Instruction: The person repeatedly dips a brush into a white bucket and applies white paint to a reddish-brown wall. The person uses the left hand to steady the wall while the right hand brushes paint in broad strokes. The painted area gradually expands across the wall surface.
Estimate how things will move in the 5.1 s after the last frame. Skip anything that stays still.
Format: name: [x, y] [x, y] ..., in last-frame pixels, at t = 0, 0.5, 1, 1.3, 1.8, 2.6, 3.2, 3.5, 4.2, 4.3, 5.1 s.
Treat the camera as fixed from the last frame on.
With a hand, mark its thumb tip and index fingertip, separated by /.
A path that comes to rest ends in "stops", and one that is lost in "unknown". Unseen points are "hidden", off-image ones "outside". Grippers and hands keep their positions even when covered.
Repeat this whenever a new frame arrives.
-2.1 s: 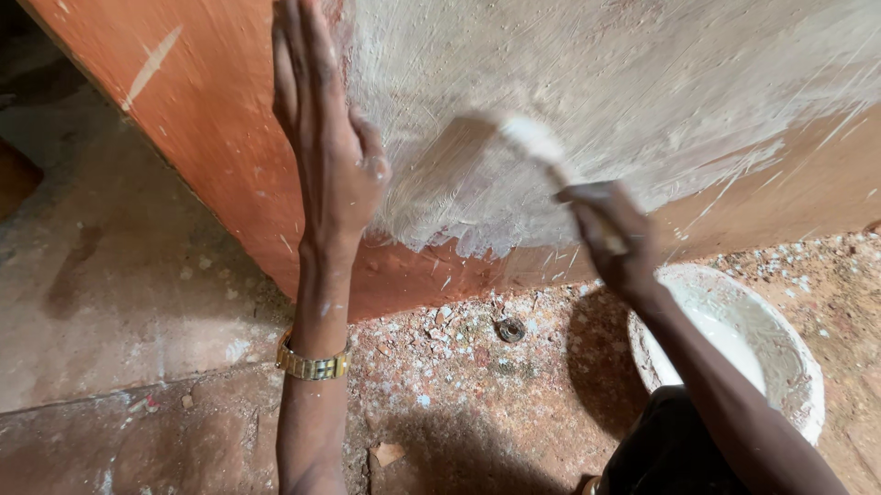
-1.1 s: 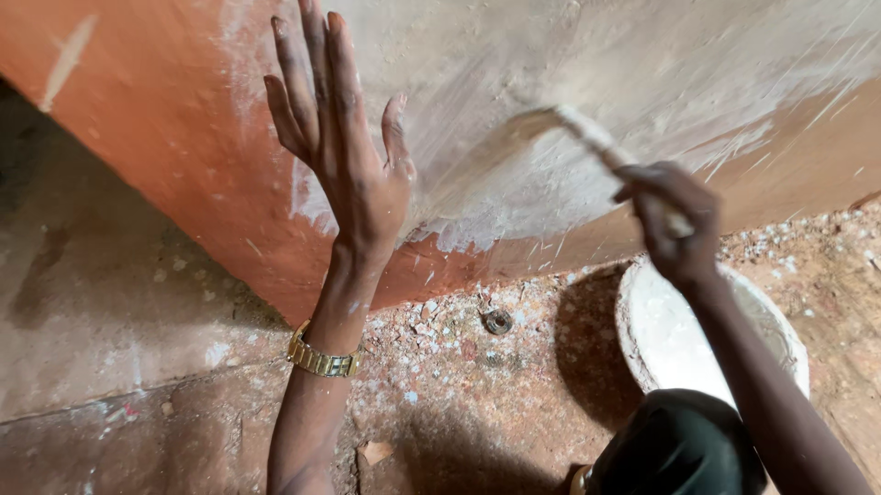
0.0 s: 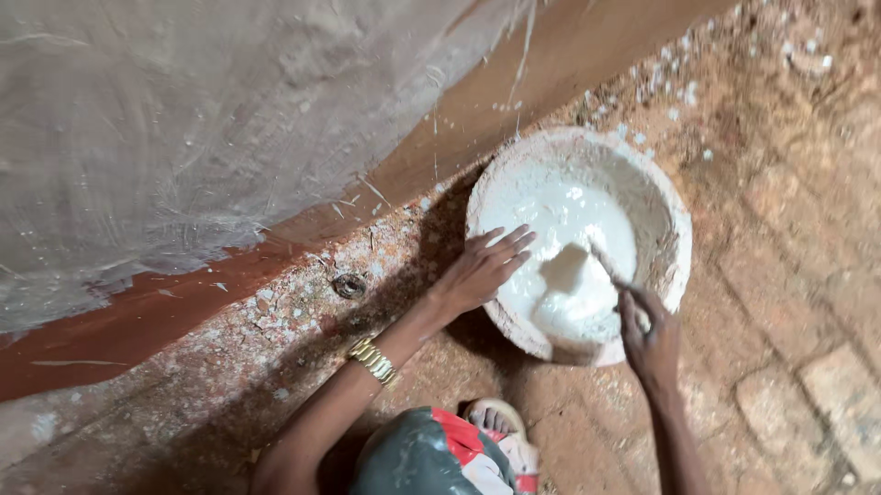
paint-covered wooden paintbrush: [614, 279] [558, 213] [531, 63] outside [443, 167] [414, 62] [332, 177] [444, 8] [272, 215] [289, 186] outside
left hand: [488, 264]/[525, 255] [379, 260]/[385, 255] [245, 42]/[272, 54] outside [217, 5]/outside [90, 16]/outside [94, 42]/outside [20, 73]/outside unknown
right hand: [625, 296]/[617, 285] [584, 219]/[573, 213] [582, 114]/[553, 107] [580, 69]/[555, 54] [472, 207]/[451, 191] [428, 133]/[422, 120] [372, 222]/[350, 207] [485, 110]/[473, 94] [325, 254]/[310, 243] [342, 226]/[328, 217] [403, 108]/[394, 92]

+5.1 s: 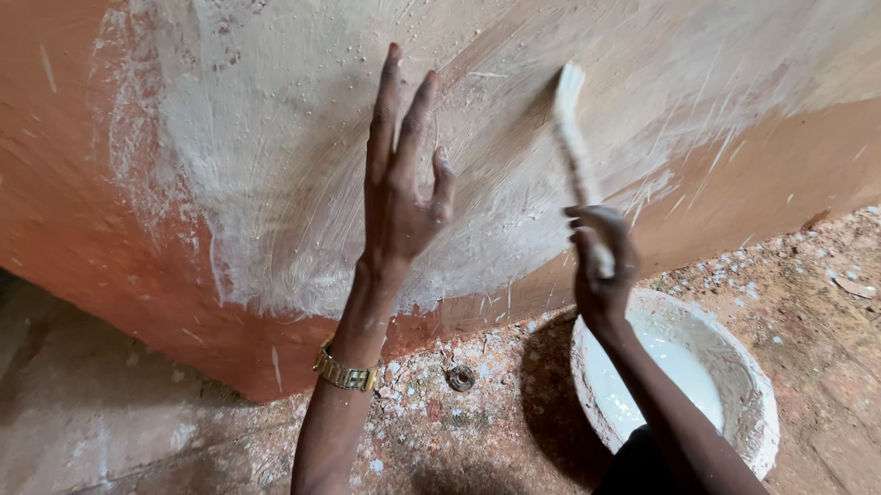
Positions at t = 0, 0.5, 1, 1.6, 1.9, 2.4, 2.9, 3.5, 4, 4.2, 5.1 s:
paint-covered wooden paintbrush: [578, 168] [507, 260] [686, 162] [455, 238] [591, 134] [463, 241] [732, 414] [693, 410] [566, 258] [563, 138] [483, 219]
left hand: [427, 148]/[429, 78] [422, 149]/[430, 85] [423, 137]/[433, 76] [399, 159]/[399, 97] [397, 170]/[397, 102] [410, 191]/[419, 118] [592, 360]/[610, 310] [584, 347]/[608, 331] [501, 184]/[529, 171] [446, 148]/[468, 119] [395, 132]/[411, 75]
right hand: [580, 229]/[577, 220] [537, 291]/[516, 282] [713, 205]/[698, 199] [507, 275]/[485, 271] [643, 175]/[624, 170] [486, 285]/[482, 275] [733, 423]/[732, 421] [701, 417]/[692, 406] [589, 265]/[570, 251] [598, 121]/[581, 124] [495, 248]/[488, 240]

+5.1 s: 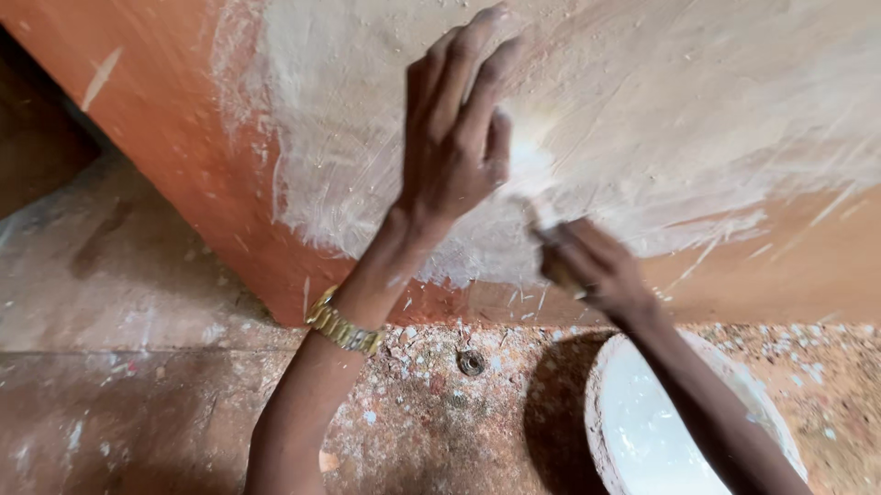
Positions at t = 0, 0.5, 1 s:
paint-covered wooden paintbrush: [540, 209] [681, 147] [608, 179]
left hand: [476, 95]/[508, 37] [483, 94]/[513, 40] [435, 93]/[460, 29]
right hand: [543, 243]/[538, 231] [740, 165]/[718, 167] [613, 227]/[607, 223]

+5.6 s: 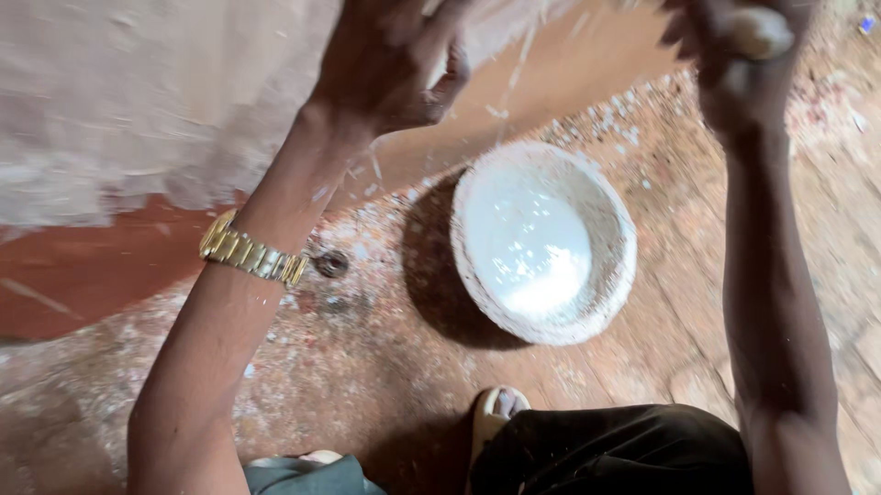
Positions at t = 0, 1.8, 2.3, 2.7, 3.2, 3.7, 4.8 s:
paint-covered wooden paintbrush: [743, 21] [572, 173] outside outside outside outside outside
right hand: [702, 8]/[680, 31] [552, 160]/[553, 168] outside outside outside outside outside

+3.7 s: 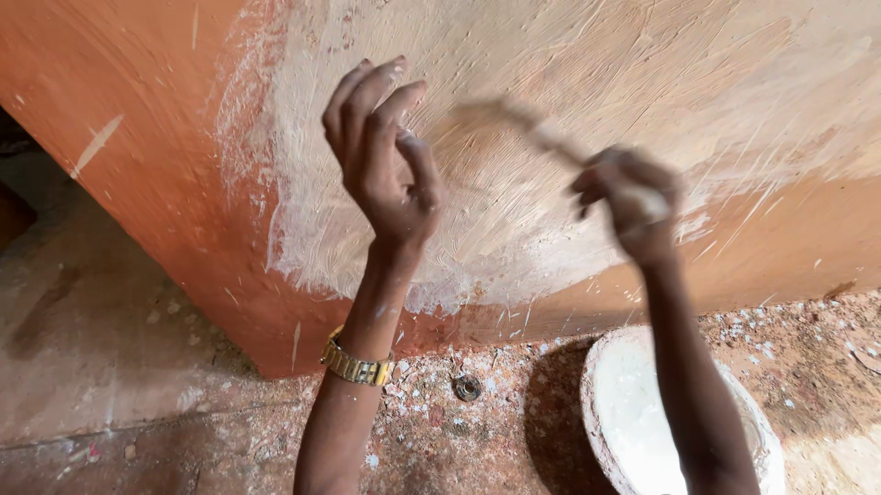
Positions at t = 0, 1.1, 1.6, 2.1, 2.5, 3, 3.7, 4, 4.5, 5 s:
paint-covered wooden paintbrush: [562, 147] [566, 131] [685, 100] [481, 205] [771, 93] [514, 193] [613, 80] [402, 134] [414, 145] [397, 122]
left hand: [407, 136]/[419, 95] [432, 117]/[455, 56] [350, 125]/[352, 77] [342, 152]/[322, 84] [408, 141]/[411, 72] [381, 104]/[374, 51] [264, 94]/[181, 46] [243, 112]/[181, 46] [240, 237]/[216, 201] [190, 105]/[166, 46]
right hand: [615, 170]/[590, 184] [615, 190]/[589, 168] [672, 139]/[666, 144] [506, 232]/[493, 219] [813, 128]/[793, 119] [516, 227]/[519, 242] [636, 130]/[621, 124] [417, 174]/[412, 180] [454, 184]/[436, 182] [437, 179]/[427, 163]

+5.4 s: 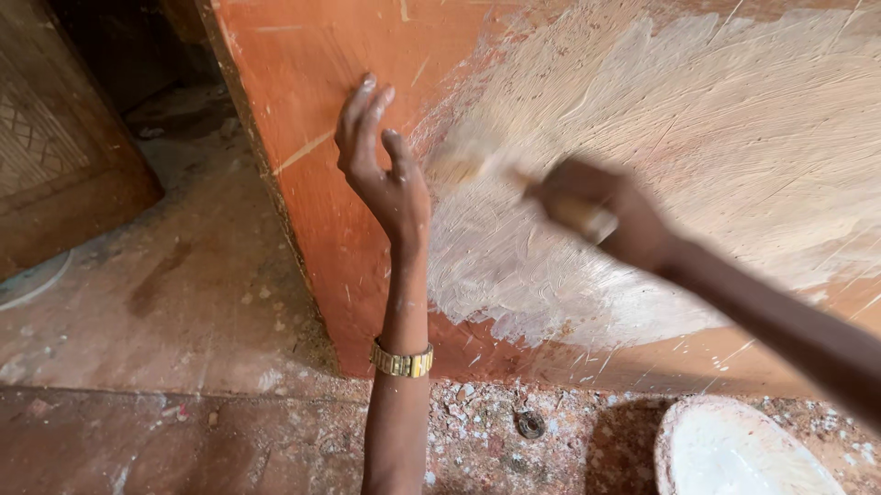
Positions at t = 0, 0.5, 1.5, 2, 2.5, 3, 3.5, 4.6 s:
paint-covered wooden paintbrush: [520, 182] [728, 112] outside [570, 250] outside outside outside outside
left hand: [386, 135]/[388, 87] [376, 143]/[379, 98] [415, 143]/[390, 94] [474, 150]/[457, 100] [633, 230]/[638, 201] [656, 463]/[710, 450] outside [616, 391]/[628, 372]
right hand: [543, 215]/[533, 207] [674, 85]/[682, 94] [787, 111]/[791, 121] [588, 282]/[582, 281] outside outside outside outside

